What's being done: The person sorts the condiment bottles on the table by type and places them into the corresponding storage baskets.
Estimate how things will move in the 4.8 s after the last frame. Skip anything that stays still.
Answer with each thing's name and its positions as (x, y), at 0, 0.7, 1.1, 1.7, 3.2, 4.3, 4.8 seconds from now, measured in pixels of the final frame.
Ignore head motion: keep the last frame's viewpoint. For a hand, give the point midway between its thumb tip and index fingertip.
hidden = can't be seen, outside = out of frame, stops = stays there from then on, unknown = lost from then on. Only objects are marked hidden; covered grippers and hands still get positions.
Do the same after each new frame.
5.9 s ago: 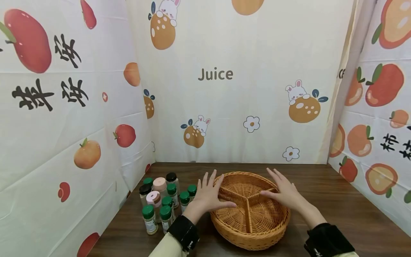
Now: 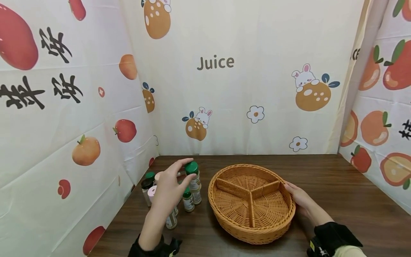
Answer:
green-capped spice bottle: (193, 176) (225, 184) (233, 186) (238, 190) (244, 194) stops
left hand: (195, 169) (228, 176) (237, 180) (243, 184) (249, 189) (211, 186) (203, 186)

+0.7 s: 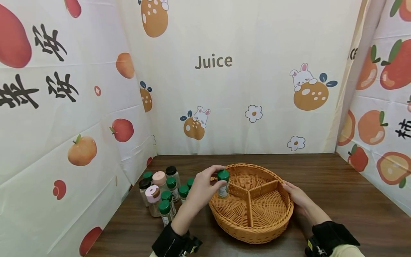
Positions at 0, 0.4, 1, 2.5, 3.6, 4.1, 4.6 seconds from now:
green-capped spice bottle: (223, 183) (231, 186) (237, 190) (243, 193) stops
green-capped spice bottle: (191, 184) (191, 184) (191, 184) (191, 184) (191, 184) (191, 184) (196, 193)
left hand: (226, 176) (236, 180) (242, 184) (247, 189) (209, 186) (201, 186) (199, 188)

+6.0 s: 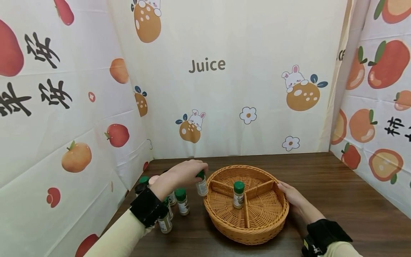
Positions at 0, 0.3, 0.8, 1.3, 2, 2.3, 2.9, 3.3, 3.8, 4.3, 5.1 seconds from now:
green-capped spice bottle: (201, 183) (214, 189) (230, 203) (240, 206) (238, 207) (242, 203) stops
green-capped spice bottle: (182, 202) (182, 202) (182, 202) (182, 202) (182, 202) (182, 202) (182, 202) (182, 202) (187, 203) (187, 204) (198, 196)
left hand: (205, 181) (219, 187) (237, 200) (247, 204) (247, 198) (236, 195) (195, 192) (184, 194) (183, 199) (185, 200) (196, 192)

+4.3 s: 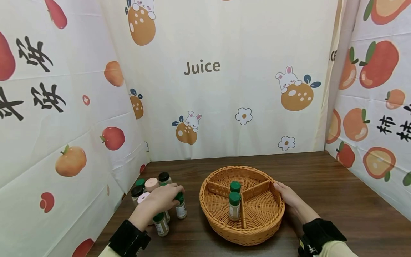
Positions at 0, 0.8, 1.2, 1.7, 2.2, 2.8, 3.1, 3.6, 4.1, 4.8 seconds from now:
green-capped spice bottle: (180, 206) (191, 197) (200, 196) (217, 200) (232, 210) (236, 215) stops
green-capped spice bottle: (161, 224) (161, 224) (161, 224) (161, 224) (161, 224) (161, 224) (161, 224) (161, 224) (161, 224) (153, 225)
left hand: (181, 201) (192, 193) (203, 191) (220, 195) (236, 207) (240, 215) (240, 213) (231, 211) (193, 203) (160, 212)

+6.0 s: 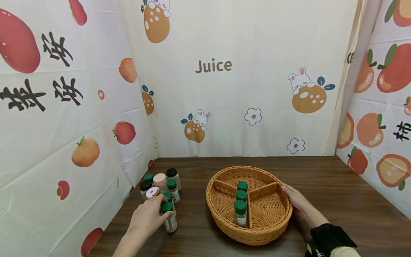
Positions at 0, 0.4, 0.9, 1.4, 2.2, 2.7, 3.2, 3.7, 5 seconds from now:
green-capped spice bottle: (170, 217) (173, 215) (187, 201) (207, 190) (227, 189) (230, 192) stops
left hand: (170, 211) (173, 208) (187, 197) (209, 184) (231, 184) (233, 188) (234, 189) (233, 189) (183, 192)

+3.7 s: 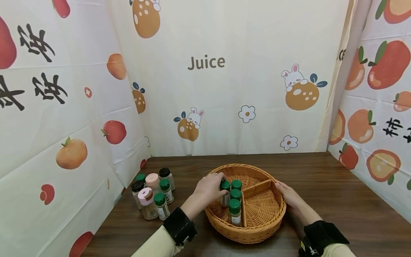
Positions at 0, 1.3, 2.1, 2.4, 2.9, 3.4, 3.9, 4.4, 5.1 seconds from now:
green-capped spice bottle: (161, 206) (161, 206) (160, 210) (161, 210) (162, 211) (170, 213) (178, 205) (188, 197) (205, 195)
left hand: (227, 189) (176, 192) (164, 204) (162, 203) (162, 204) (171, 204) (180, 195) (191, 187) (207, 185)

